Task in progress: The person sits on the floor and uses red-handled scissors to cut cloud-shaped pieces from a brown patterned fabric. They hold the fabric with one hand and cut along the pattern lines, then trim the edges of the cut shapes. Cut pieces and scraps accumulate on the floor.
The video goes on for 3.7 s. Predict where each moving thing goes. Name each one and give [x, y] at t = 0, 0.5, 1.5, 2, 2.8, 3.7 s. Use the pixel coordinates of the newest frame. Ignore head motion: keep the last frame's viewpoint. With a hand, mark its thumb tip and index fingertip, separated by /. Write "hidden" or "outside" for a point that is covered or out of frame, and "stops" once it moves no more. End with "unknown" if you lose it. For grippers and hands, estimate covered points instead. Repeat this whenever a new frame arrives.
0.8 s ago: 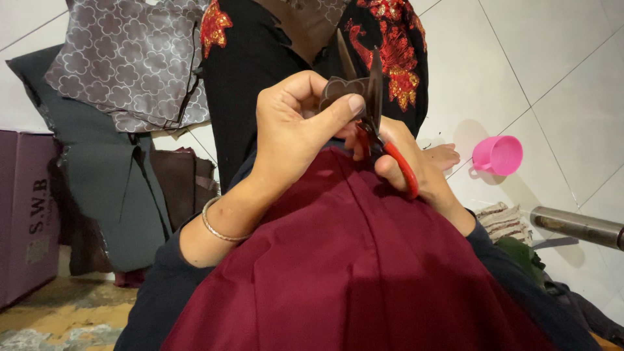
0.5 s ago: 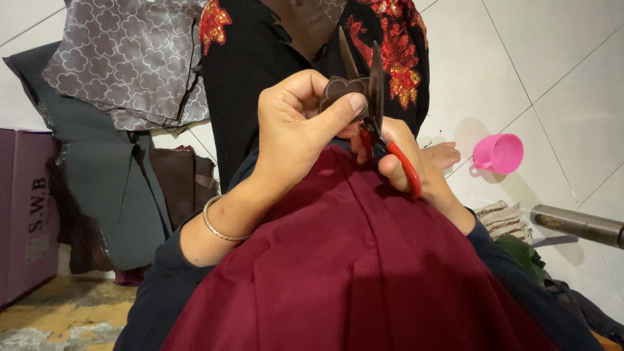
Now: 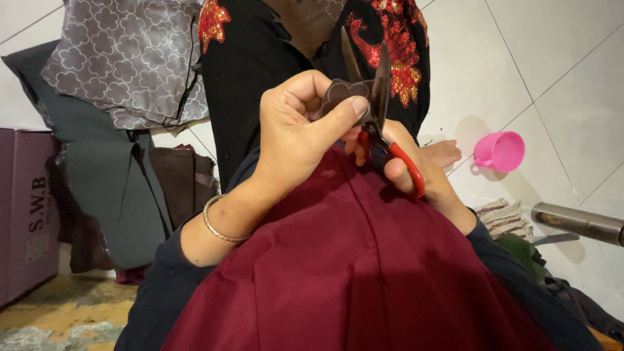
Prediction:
red-handled scissors: [376, 133] [376, 133] [378, 133] [382, 134] [404, 135] [361, 122]
small brown cloud-shaped fabric piece: [345, 98] [345, 98] [344, 100] [348, 100] [359, 123] [342, 142]
left hand: [357, 101]/[347, 108] [357, 102]/[348, 107] [358, 106]/[348, 107] [361, 107]/[350, 108] [366, 132]/[363, 129] [350, 151]/[348, 149]
right hand: [403, 170]/[351, 138] [401, 168]/[354, 129] [411, 170]/[376, 155] [421, 173]/[375, 155] [398, 173]/[383, 153] [350, 141]/[355, 140]

